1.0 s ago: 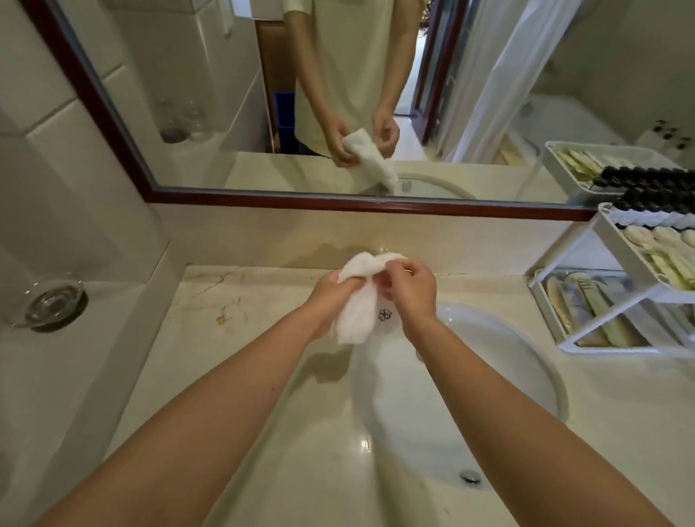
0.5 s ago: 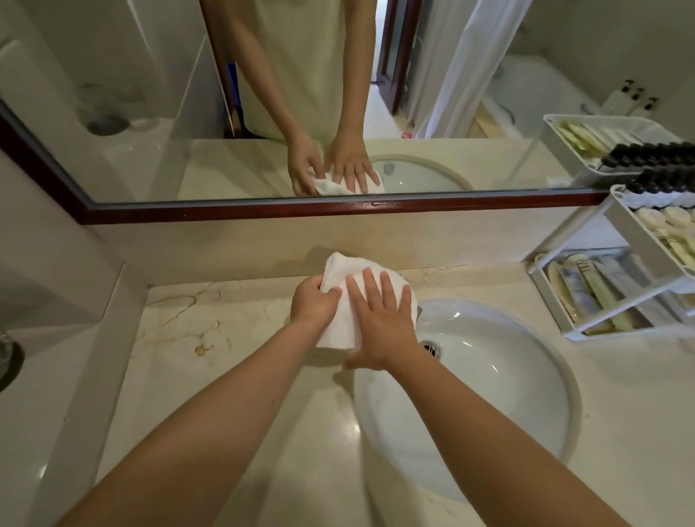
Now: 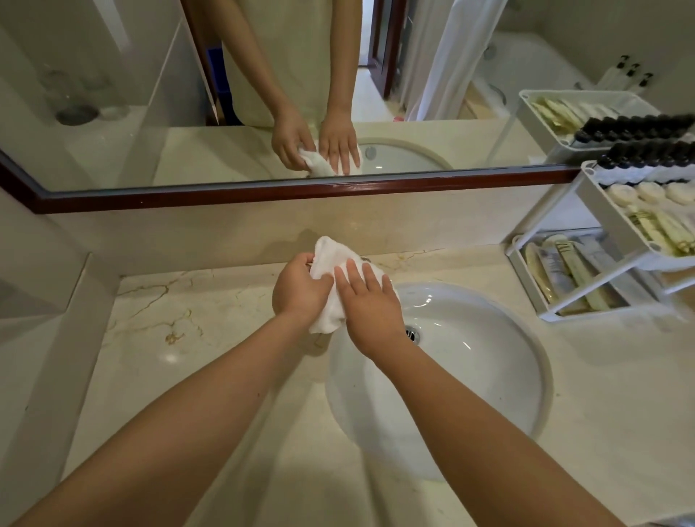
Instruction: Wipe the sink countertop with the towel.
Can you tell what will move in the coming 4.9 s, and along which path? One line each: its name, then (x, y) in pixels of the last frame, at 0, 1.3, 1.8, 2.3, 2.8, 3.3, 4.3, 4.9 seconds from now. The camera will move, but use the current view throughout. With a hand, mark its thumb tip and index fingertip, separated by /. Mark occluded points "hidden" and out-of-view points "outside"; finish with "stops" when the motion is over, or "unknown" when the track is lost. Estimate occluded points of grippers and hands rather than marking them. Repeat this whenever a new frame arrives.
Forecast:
white towel: (342, 283) (388, 277) (383, 273) (378, 272) (405, 268) (452, 263) (482, 266) (486, 274)
left hand: (327, 271)/(319, 259) (393, 312)/(368, 277) (373, 315)/(354, 277) (367, 293)/(353, 278) (397, 294)/(383, 257) (442, 286)/(435, 250) (466, 286)/(468, 248) (470, 291)/(474, 254)
right hand: (353, 309)/(341, 263) (404, 295)/(382, 274) (386, 284)/(360, 269) (380, 278)/(357, 260) (416, 274)/(393, 253) (461, 275)/(442, 249) (489, 279)/(476, 249) (492, 284)/(481, 258)

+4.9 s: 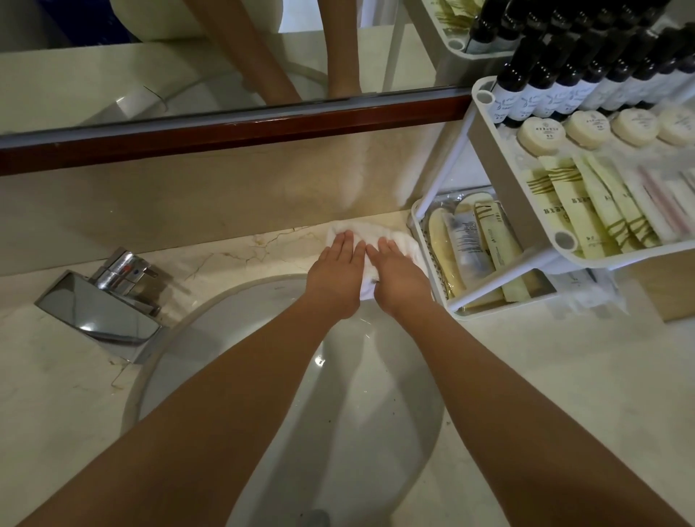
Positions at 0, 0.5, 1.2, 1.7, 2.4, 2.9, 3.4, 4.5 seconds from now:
white towel: (376, 259) (382, 282) (434, 367) (459, 423) outside outside outside (520, 499)
left hand: (353, 284)/(358, 232) (364, 306)/(368, 256) (410, 384)/(427, 332) (434, 443)/(455, 387) outside outside outside outside/(495, 474)
right hand: (382, 274)/(371, 236) (384, 302)/(380, 261) (434, 382)/(432, 340) (459, 444)/(459, 394) outside outside outside outside/(517, 471)

